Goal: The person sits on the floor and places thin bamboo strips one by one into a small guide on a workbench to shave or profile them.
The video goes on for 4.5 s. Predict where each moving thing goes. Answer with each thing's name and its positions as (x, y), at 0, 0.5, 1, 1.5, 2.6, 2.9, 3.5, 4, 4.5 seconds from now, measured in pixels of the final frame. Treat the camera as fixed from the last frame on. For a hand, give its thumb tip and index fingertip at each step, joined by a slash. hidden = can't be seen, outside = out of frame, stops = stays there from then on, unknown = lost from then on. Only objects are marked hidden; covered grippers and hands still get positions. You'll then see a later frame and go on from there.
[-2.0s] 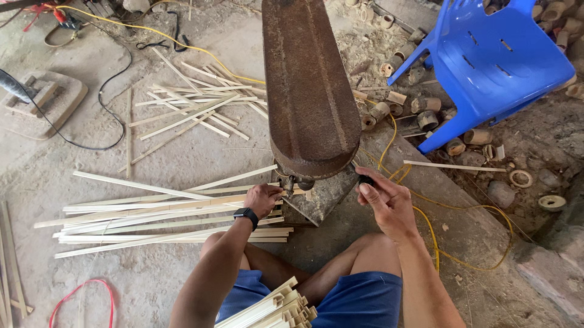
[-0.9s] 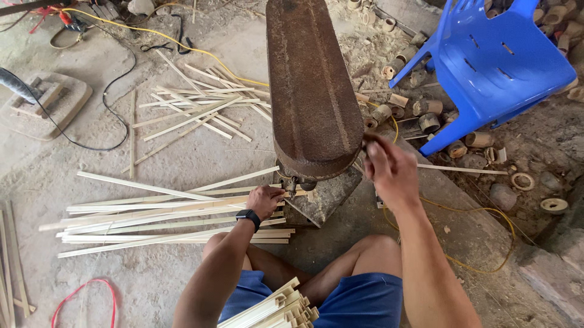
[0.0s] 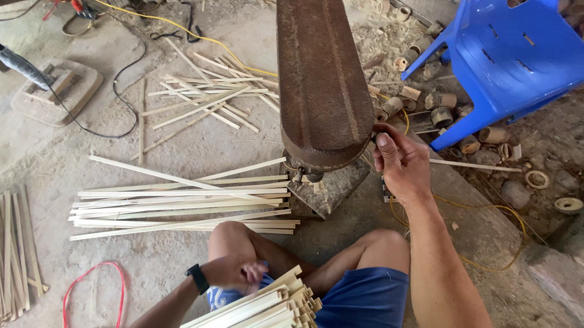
drill press lever with black grip: (375, 137) (375, 137) (374, 140) (375, 142) (375, 165) (375, 167) (374, 169) (374, 172) (373, 175)
thin bamboo strip: hidden hidden (219, 251) (177, 212) (184, 199) stops
bunch of bamboo strips: (246, 302) (242, 281) (253, 267) stops
left hand: (258, 287)/(260, 277) (252, 263)/(256, 249) (248, 225)/(253, 222) (284, 191)/(283, 189) stops
right hand: (380, 135)/(372, 127) (378, 137)/(371, 129) (379, 139)/(370, 132) (376, 143)/(369, 134) (373, 171)/(369, 160) (372, 171)/(368, 161) (369, 176)/(367, 163) (368, 179)/(367, 166) (369, 181)/(366, 166)

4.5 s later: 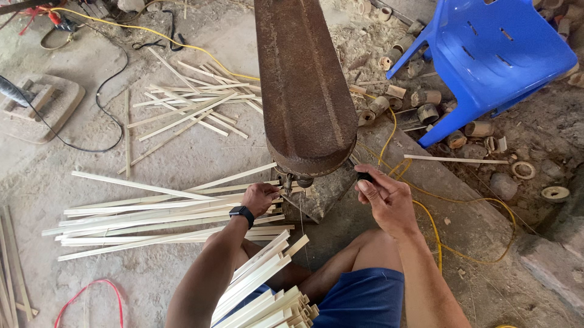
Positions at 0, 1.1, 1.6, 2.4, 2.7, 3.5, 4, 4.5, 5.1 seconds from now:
drill press lever with black grip: (363, 177) (365, 168) (367, 138) (360, 141) (360, 142) (367, 156) (366, 168) (367, 167) (365, 172)
thin bamboo strip: hidden hidden hidden (155, 236) (170, 220) (169, 212) (169, 211) (169, 218) (166, 218)
left hand: (278, 193)/(278, 191) (278, 193)/(278, 191) (252, 206)/(248, 196) (265, 204)/(263, 199) (269, 197)/(267, 193) stops
right hand: (360, 183)/(357, 168) (360, 175)/(357, 162) (368, 134)/(362, 128) (364, 141)/(358, 134) (362, 144)/(357, 136) (364, 160)/(360, 150) (362, 174)/(359, 162) (362, 173)/(359, 160) (360, 179)/(358, 164)

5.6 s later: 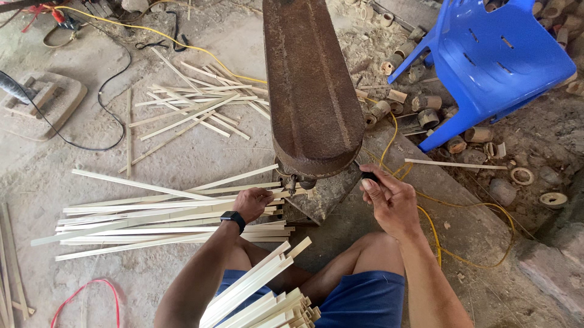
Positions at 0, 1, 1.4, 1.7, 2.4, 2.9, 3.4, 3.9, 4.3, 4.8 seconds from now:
drill press lever with black grip: (368, 176) (375, 138) (378, 145) (374, 147) (371, 151) (370, 146) (372, 150) (372, 153) (372, 158) (374, 166)
thin bamboo strip: (170, 217) (149, 205) (185, 134) stops
thin bamboo strip: hidden hidden hidden (224, 284) (167, 218) (177, 210) (178, 218) (179, 227) (174, 223) (172, 223)
left hand: (272, 198)/(270, 195) (254, 208)/(253, 202) (264, 201)/(259, 203) (268, 258)/(274, 254) (283, 198)/(284, 194) (288, 194)/(287, 192) stops
right hand: (364, 182)/(362, 167) (376, 135)/(368, 129) (377, 146)/(374, 137) (375, 146)/(372, 138) (370, 151)/(366, 142) (369, 148)/(366, 137) (371, 152)/(368, 144) (372, 153)/(368, 145) (370, 158)/(366, 150) (369, 168)/(366, 158)

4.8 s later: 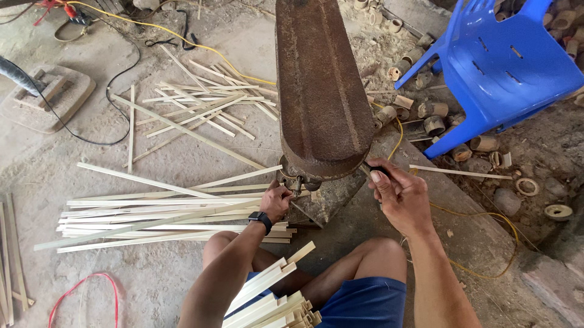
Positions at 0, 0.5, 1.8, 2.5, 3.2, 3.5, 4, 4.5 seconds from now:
drill press lever with black grip: (377, 170) (377, 173) (374, 179) (374, 181) (377, 168) (375, 123) (384, 127) (386, 129)
thin bamboo strip: (173, 220) (175, 220) (174, 220) (174, 220) (175, 220) (168, 218) (156, 188) (172, 195)
left hand: (291, 196)/(289, 195) (292, 196)/(289, 194) (291, 195)/(289, 195) (291, 195)/(289, 195) (291, 196)/(289, 195) (286, 198)/(283, 198) (260, 188)/(257, 187) (264, 273)/(268, 272)
right hand: (372, 173)/(369, 162) (370, 177)/(368, 165) (368, 184)/(366, 170) (367, 186)/(365, 172) (372, 173)/(367, 161) (372, 123)/(363, 117) (381, 128)/(373, 122) (380, 128)/(372, 120)

